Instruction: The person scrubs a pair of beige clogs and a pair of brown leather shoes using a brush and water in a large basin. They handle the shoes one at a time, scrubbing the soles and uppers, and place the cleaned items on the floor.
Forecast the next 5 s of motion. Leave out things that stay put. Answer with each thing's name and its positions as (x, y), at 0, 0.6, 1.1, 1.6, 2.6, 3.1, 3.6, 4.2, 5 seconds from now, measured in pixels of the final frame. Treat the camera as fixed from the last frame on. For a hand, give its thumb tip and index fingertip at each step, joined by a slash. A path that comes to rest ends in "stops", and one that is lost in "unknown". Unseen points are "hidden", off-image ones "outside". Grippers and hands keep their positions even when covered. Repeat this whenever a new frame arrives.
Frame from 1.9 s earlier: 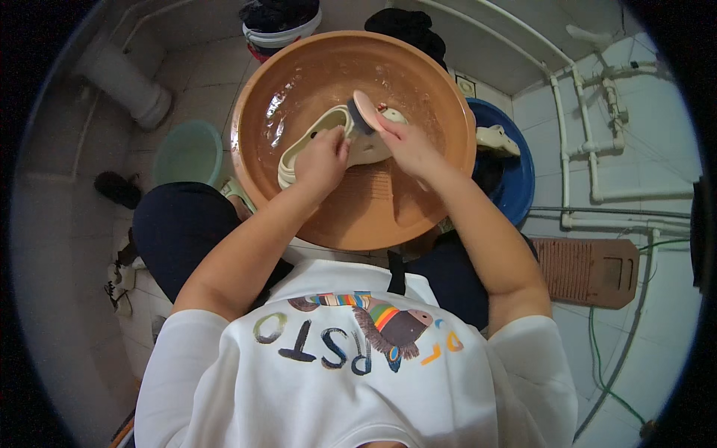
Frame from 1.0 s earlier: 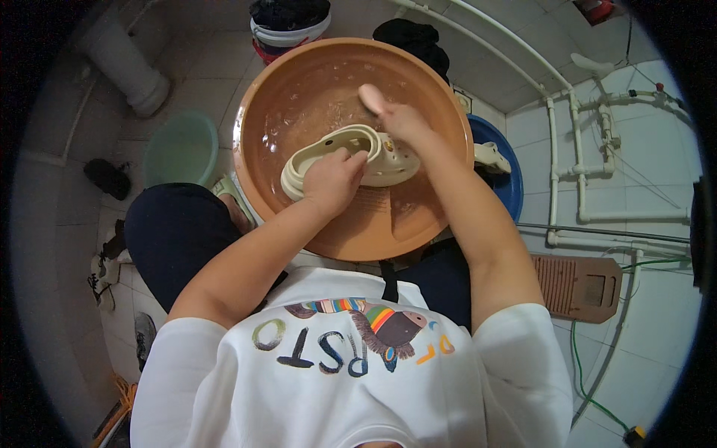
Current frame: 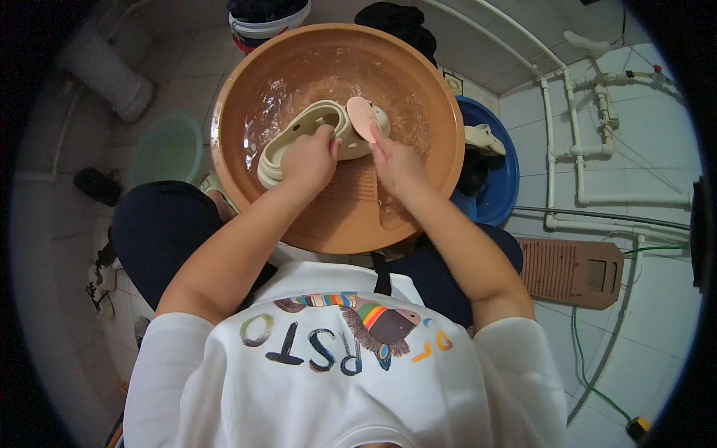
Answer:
beige clog with charms: (325, 133) (326, 132) (329, 132) (332, 126) (327, 119) (315, 122) (331, 124) (344, 129) (340, 127)
pink scrub brush: (367, 128) (402, 117) (393, 114) (406, 126) (380, 100) (336, 127) (400, 138) (391, 112) (402, 107)
left hand: (337, 141)/(329, 134) (318, 132)/(310, 126) (333, 143)/(323, 132) (303, 171)/(288, 145) (317, 163)/(292, 117) (315, 180)/(295, 123) (287, 135)/(291, 129) (297, 123)/(305, 129) (290, 125)/(301, 130)
right hand: (371, 147)/(371, 134) (397, 129)/(399, 124) (397, 128)/(400, 116) (405, 140)/(409, 127) (385, 111)/(386, 106) (347, 142)/(346, 127) (401, 145)/(402, 141) (385, 121)/(388, 111) (403, 115)/(404, 112)

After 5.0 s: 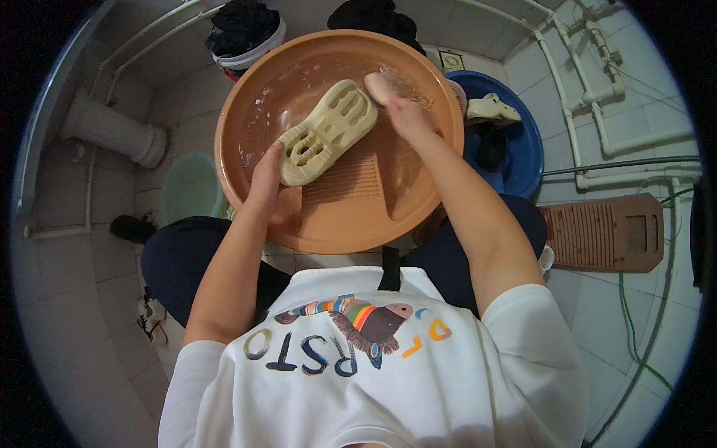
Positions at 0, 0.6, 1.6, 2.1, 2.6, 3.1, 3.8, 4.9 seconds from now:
beige clog with charms: (328, 132) (325, 131) (315, 127) (331, 125) (314, 120) (315, 125) (300, 119) (326, 127)
pink scrub brush: (388, 96) (403, 113) (392, 102) (369, 98) (394, 121) (377, 115) (391, 124) (401, 120)
left hand: (279, 143)/(293, 144) (277, 141)/(290, 143) (310, 172)/(277, 141) (329, 180)/(298, 132) (318, 175)/(289, 127) (309, 162)/(308, 157) (306, 160)/(301, 167) (312, 174)/(276, 141)
right hand: (390, 104)/(392, 101) (401, 118)/(406, 117) (392, 112)/(394, 107) (370, 115)/(368, 102) (399, 130)/(404, 122) (390, 129)/(384, 105) (400, 130)/(396, 117) (410, 135)/(413, 126)

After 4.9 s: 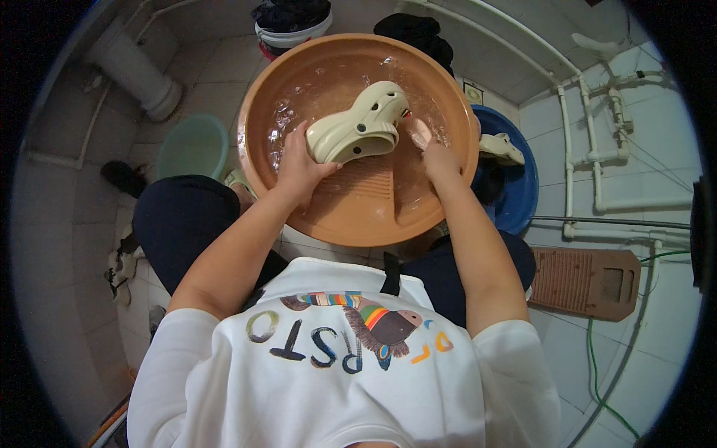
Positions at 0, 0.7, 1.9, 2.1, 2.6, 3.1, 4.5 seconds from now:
beige clog with charms: (361, 124) (347, 120) (357, 128) (362, 129) (374, 99) (364, 106) (339, 111)
pink scrub brush: (423, 138) (412, 115) (408, 112) (429, 129) (437, 119) (433, 94) (404, 86)
left hand: (334, 164)/(309, 123) (333, 149)/(300, 114) (321, 167)/(309, 123) (315, 166)/(306, 120) (327, 158)/(314, 115) (351, 149)/(317, 87) (334, 117)/(325, 83)
right hand: (428, 153)/(433, 147) (416, 129)/(420, 117) (405, 124)/(410, 114) (426, 127)/(430, 127) (442, 104)/(424, 109) (421, 98)/(415, 88) (399, 94)/(411, 71)

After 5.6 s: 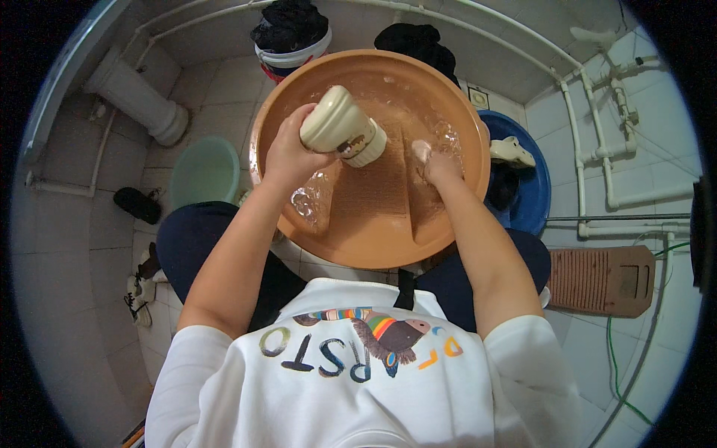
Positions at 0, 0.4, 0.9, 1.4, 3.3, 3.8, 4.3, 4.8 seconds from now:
beige clog with charms: (345, 127) (362, 130) (364, 133) (375, 139) (374, 142) (380, 144) (378, 146) (374, 135)
pink scrub brush: (425, 156) (353, 127) (381, 124) (428, 142) (422, 155) (425, 115) (375, 136) (432, 143)
left hand: (338, 151)/(314, 108) (333, 164)/(326, 131) (365, 172)/(339, 139) (351, 163)/(347, 145) (342, 179)/(324, 144) (351, 182)/(343, 136) (346, 185)/(340, 138) (347, 177)/(332, 133)
right hand: (422, 162)/(431, 153) (356, 140)/(362, 116) (380, 133)/(390, 121) (426, 146)/(435, 137) (423, 168)/(428, 167) (422, 121)/(427, 114) (382, 143)/(392, 132) (425, 142)/(431, 139)

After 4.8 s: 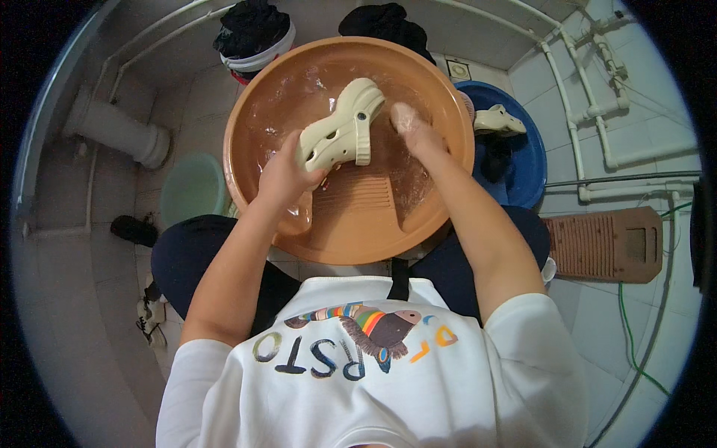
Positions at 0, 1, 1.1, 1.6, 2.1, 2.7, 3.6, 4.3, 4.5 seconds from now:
beige clog with charms: (342, 127) (342, 120) (335, 120) (329, 122) (328, 122) (330, 122) (326, 118) (322, 119) (333, 126)
pink scrub brush: (408, 123) (333, 140) (320, 157) (364, 120) (350, 130) (352, 125) (352, 124) (412, 117) (409, 110)
left hand: (320, 174)/(298, 132) (326, 178)/(294, 135) (323, 176)/(291, 135) (319, 171)/(291, 135) (315, 171)/(287, 135) (317, 169)/(288, 136) (328, 170)/(294, 134) (315, 154)/(292, 136) (319, 145)/(312, 141)
right hand: (400, 124)/(407, 119) (333, 155)/(336, 135) (327, 161)/(326, 136) (352, 135)/(357, 114) (339, 144)/(345, 123) (346, 138)/(351, 112) (346, 130)/(351, 112) (403, 104)/(403, 110) (389, 105)/(395, 108)

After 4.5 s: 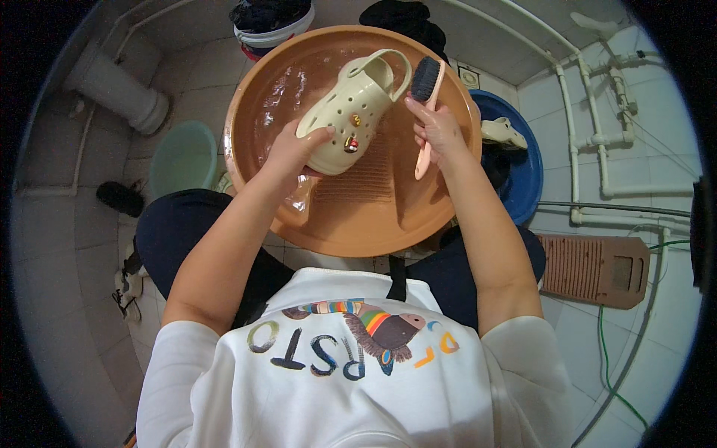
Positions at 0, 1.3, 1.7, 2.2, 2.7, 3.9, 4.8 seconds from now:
beige clog with charms: (350, 113) (363, 127) (363, 127) (349, 147) (323, 126) (326, 117) (320, 132)
pink scrub brush: (427, 110) (414, 105) (411, 104) (359, 113) (414, 115) (422, 114) (370, 118)
left hand: (333, 130)/(324, 124) (325, 125)/(339, 141) (328, 129)/(338, 142) (338, 146)/(338, 115) (305, 107)/(299, 103) (326, 124)/(323, 105) (346, 122)/(353, 122)
right hand: (408, 101)/(412, 105) (389, 112)/(396, 107) (389, 107)/(391, 99) (363, 131)/(362, 115) (398, 103)/(404, 111) (413, 99)/(417, 103) (362, 124)/(373, 100)

